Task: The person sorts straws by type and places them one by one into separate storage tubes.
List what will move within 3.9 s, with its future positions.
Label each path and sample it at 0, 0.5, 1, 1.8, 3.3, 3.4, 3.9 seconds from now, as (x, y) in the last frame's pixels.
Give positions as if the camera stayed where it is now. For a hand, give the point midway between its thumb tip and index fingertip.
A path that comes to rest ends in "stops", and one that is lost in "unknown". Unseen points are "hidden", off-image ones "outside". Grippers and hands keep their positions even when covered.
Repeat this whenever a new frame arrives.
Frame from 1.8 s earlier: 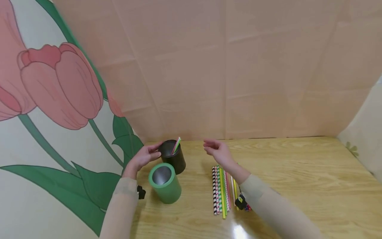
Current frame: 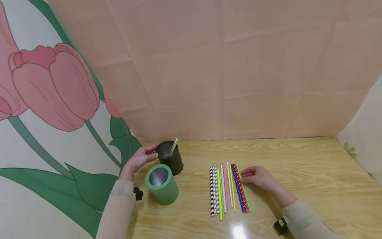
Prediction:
green plastic straw: (243, 189) (242, 188) (245, 188) (249, 189) (252, 186) (252, 186) (250, 180)
right hand: (249, 177) (248, 178) (248, 178) (252, 180) (255, 173) (255, 173) (255, 169)

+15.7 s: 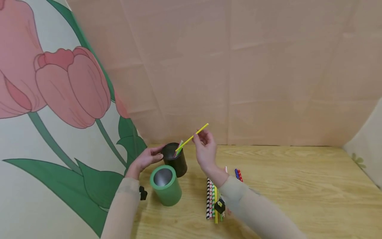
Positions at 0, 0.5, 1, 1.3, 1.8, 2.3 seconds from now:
yellow plastic straw: (192, 137) (187, 141) (182, 147) (178, 150) stops
right hand: (202, 133) (196, 137) (190, 141) (191, 143) (203, 140) (225, 157)

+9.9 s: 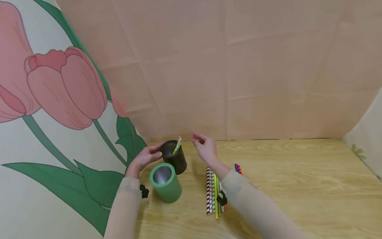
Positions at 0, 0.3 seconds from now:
right hand: (200, 137) (211, 143)

